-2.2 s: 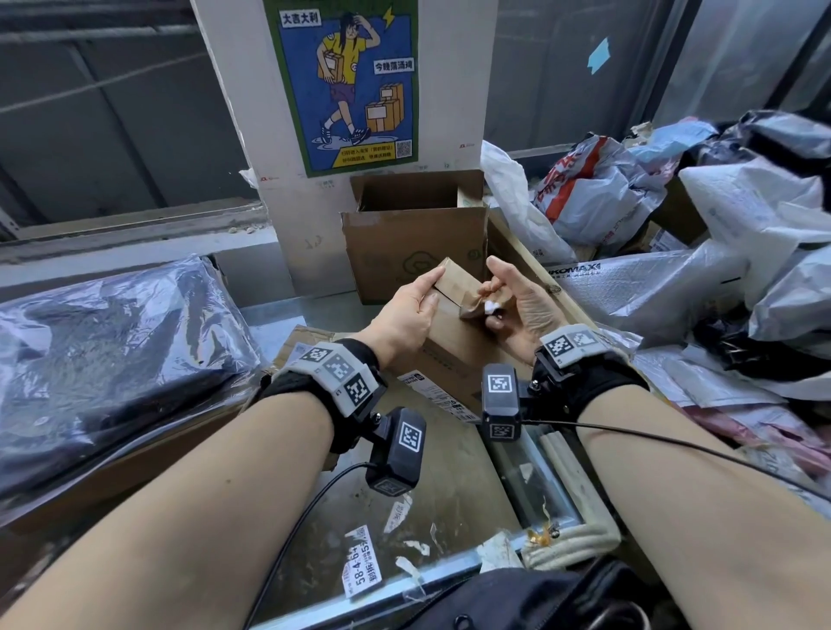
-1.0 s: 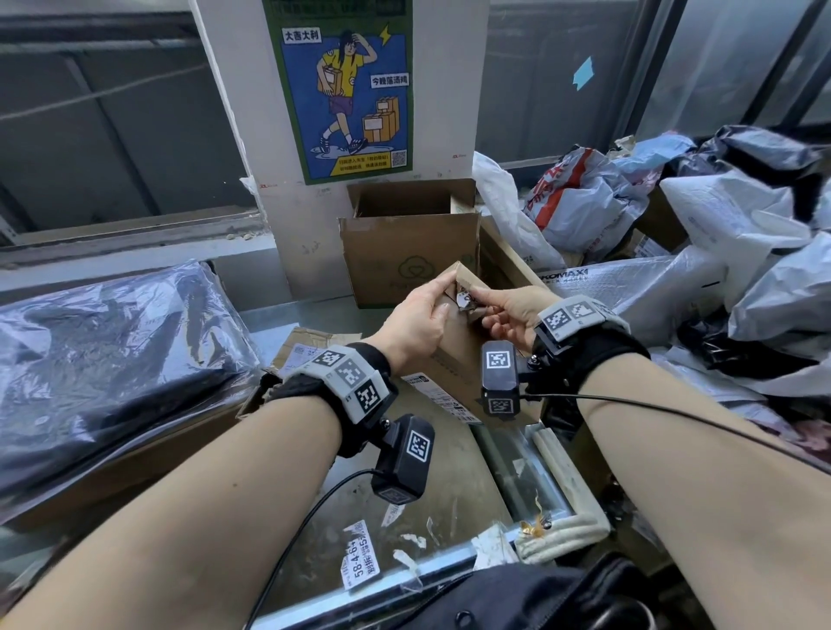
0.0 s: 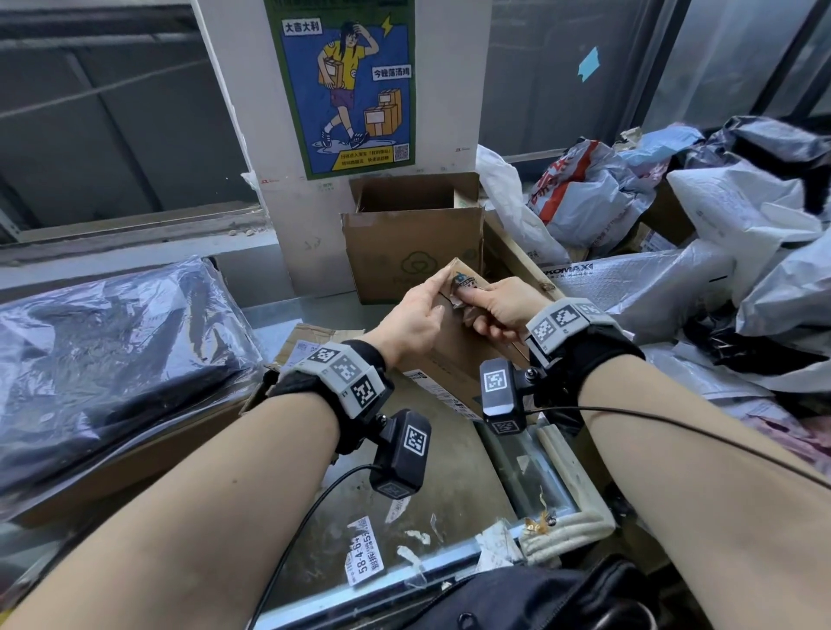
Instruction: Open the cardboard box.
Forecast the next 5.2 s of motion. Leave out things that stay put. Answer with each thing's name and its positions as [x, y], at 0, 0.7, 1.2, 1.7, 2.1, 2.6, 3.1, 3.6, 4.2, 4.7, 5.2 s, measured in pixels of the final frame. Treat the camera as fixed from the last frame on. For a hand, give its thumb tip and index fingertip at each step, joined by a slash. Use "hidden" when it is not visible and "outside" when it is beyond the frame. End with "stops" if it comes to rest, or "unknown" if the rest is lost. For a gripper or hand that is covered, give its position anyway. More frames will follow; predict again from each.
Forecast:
left hand: [438, 306]/[447, 264] [446, 307]/[453, 265] [440, 308]/[446, 267] [441, 302]/[445, 265] [440, 302]/[444, 265] [440, 297]/[444, 264] [438, 299]/[442, 266] [435, 298]/[438, 266] [433, 299]/[436, 269] [429, 300]/[430, 271] [425, 299]/[425, 271]
right hand: [456, 285]/[468, 318] [475, 290]/[476, 316] [474, 291]/[484, 315] [475, 290]/[487, 314] [475, 289]/[485, 311] [477, 287]/[486, 308] [478, 288]/[487, 308] [478, 287]/[485, 306] [475, 286]/[491, 305] stops

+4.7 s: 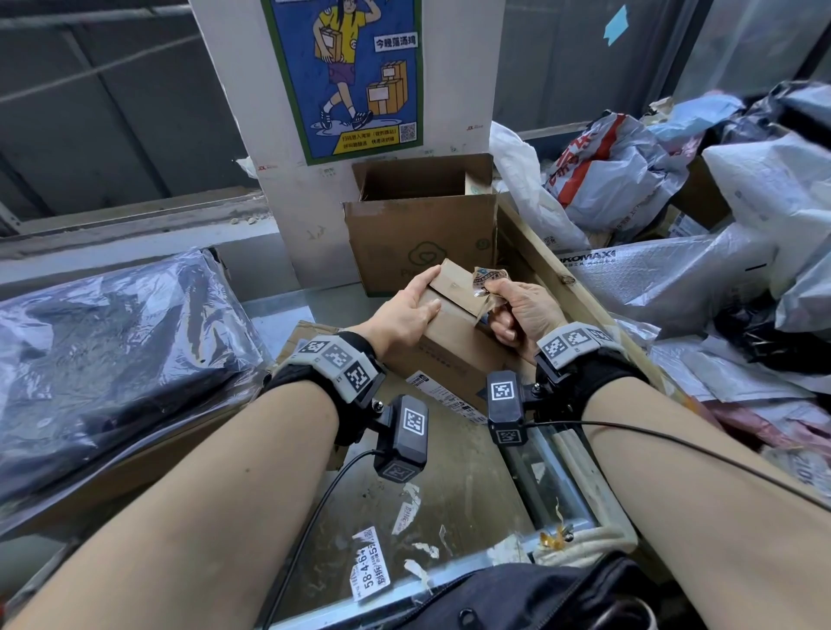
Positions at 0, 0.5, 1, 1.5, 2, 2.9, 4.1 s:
small brown cardboard box: [456, 339] [452, 340] [449, 342] [446, 343] [442, 345] [472, 362] [449, 371]
strip of packing tape: [488, 290] [486, 290] [485, 288] [487, 287] [485, 284] [483, 309] [463, 326]
left hand: [438, 298]/[439, 265] [433, 298]/[433, 266] [428, 300]/[427, 268] [424, 300]/[423, 269] [421, 305]/[418, 272] [490, 317]/[491, 279] [462, 304]/[468, 321]
right hand: [487, 281]/[504, 304] [484, 281]/[501, 303] [483, 279]/[500, 301] [486, 277]/[499, 296] [484, 276]/[500, 296] [487, 297]/[512, 323] [433, 346]/[471, 338]

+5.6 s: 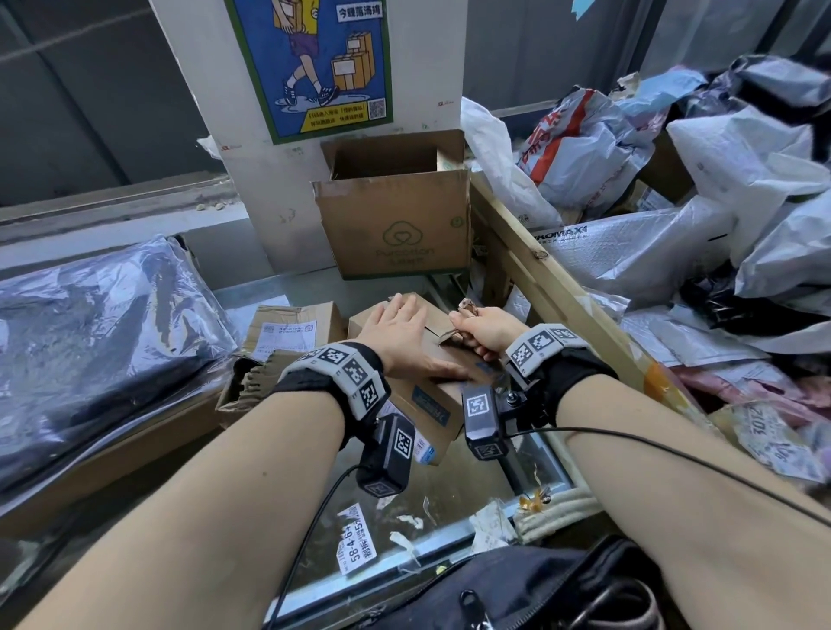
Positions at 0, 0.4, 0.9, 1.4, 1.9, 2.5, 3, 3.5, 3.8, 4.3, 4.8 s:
strip of packing tape: [461, 317] [454, 333] [457, 337] [466, 337] [469, 337] [473, 337] [479, 336] [481, 336] [483, 336] [486, 335] [489, 325]
left hand: [465, 371]/[424, 304] [452, 398]/[417, 323] [446, 401]/[416, 326] [445, 402]/[416, 326] [447, 402]/[415, 326] [447, 402]/[415, 326] [447, 401]/[415, 326] [446, 401]/[416, 326] [447, 400]/[417, 326] [446, 400]/[416, 327] [445, 417]/[416, 327]
right hand: [448, 315]/[462, 337] [439, 330]/[456, 345] [445, 329]/[459, 347] [453, 324]/[469, 345] [457, 322]/[472, 345] [465, 319]/[477, 343] [471, 318]/[486, 342] [476, 317]/[491, 341] [478, 314]/[493, 339] [484, 313]/[497, 339] [472, 312]/[483, 335]

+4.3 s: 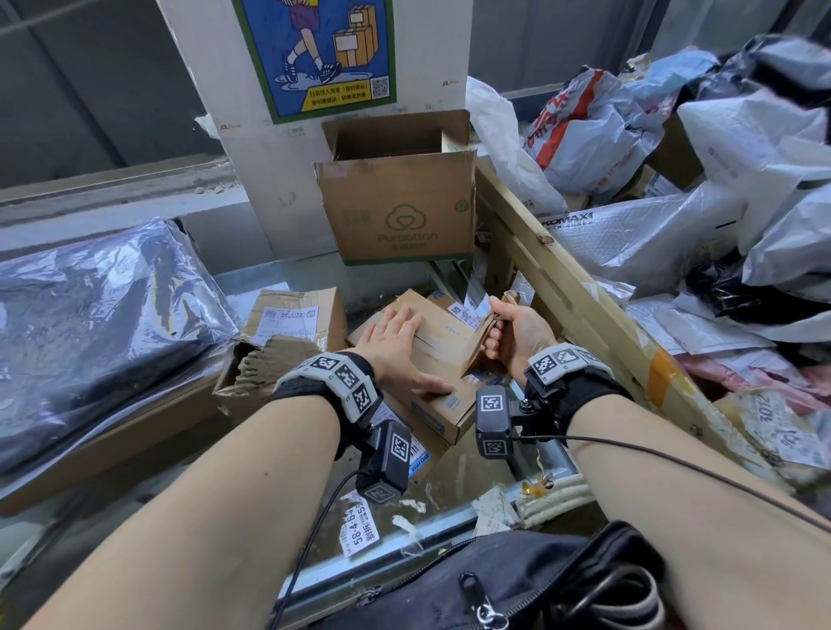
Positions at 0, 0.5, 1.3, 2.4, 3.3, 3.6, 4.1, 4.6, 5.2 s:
small brown cardboard box: [423, 368] [426, 369] [456, 353] [421, 336] [410, 269] [399, 271] [398, 269] [403, 275] [410, 283]
strip of packing tape: [491, 321] [494, 311] [520, 305] [477, 290] [468, 247] [450, 249] [449, 252] [456, 258] [482, 267]
left hand: [450, 386]/[419, 312] [449, 402]/[419, 312] [491, 387]/[453, 301] [481, 360]/[445, 262] [451, 330]/[435, 197] [428, 332]/[419, 203] [422, 331]/[416, 205] [417, 336]/[416, 211] [424, 339]/[437, 215]
right hand: [488, 298]/[502, 324] [477, 297]/[487, 321] [528, 274]/[521, 286] [489, 245]/[486, 255] [484, 210]/[490, 217] [464, 219]/[470, 225] [455, 222]/[460, 226] [456, 231]/[463, 239] [478, 241]/[486, 255]

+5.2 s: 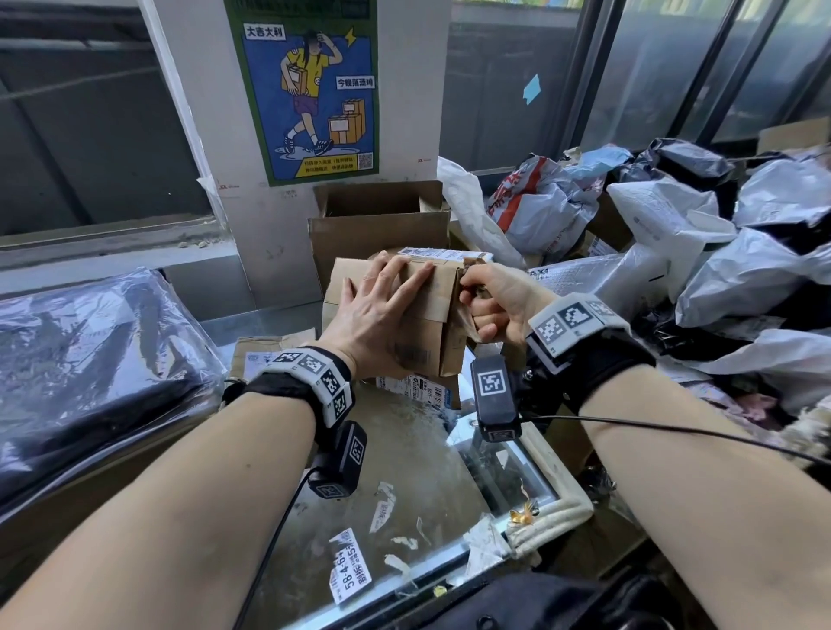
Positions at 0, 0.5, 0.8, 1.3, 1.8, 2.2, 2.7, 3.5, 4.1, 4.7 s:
small brown cardboard box: [400, 321] [407, 302] [423, 311] [416, 329] [404, 335] [400, 340] [401, 323] [414, 329] [424, 335] [414, 330]
strip of packing tape: [466, 303] [481, 250] [473, 255] hidden hidden hidden hidden hidden hidden hidden
left hand: [412, 374]/[424, 261] [440, 333]/[385, 229] [462, 336]/[400, 235] [445, 324]/[356, 264] [407, 274]/[357, 290] [351, 264]/[359, 309] [331, 267]/[351, 306] [365, 292]/[375, 267] [379, 310]/[383, 278] [404, 276]/[392, 268]
right hand: [461, 281]/[470, 292] [483, 257]/[473, 249] [469, 266]/[476, 251] [428, 289]/[416, 265] [401, 290]/[415, 299] [413, 302]/[419, 283] [461, 273]/[460, 261] [487, 278]/[475, 276] [500, 287]/[490, 285] [487, 273]/[501, 259]

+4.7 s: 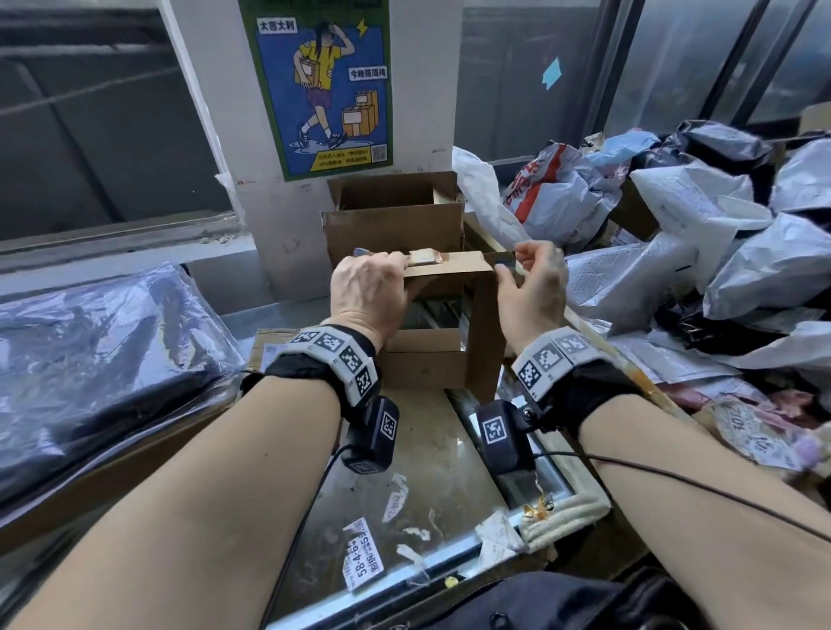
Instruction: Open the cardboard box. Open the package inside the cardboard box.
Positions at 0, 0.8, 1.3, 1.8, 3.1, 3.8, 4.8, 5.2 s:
small brown cardboard box: [426, 321] [425, 321] [441, 335] [456, 329] [442, 246] [437, 359] [438, 393] [433, 395]
left hand: [416, 267]/[404, 259] [409, 282]/[398, 270] [428, 286]/[413, 278] [444, 296]/[439, 283] [417, 244]/[404, 238] [393, 329]/[384, 328] [429, 385]/[404, 366] [435, 392]/[405, 375]
right hand: [500, 263]/[514, 249] [411, 392]/[417, 338] [428, 434]/[425, 411] [469, 299]/[486, 319] [505, 251]/[503, 258] [488, 322]/[492, 330] [487, 367]/[471, 348] [474, 423]/[449, 383]

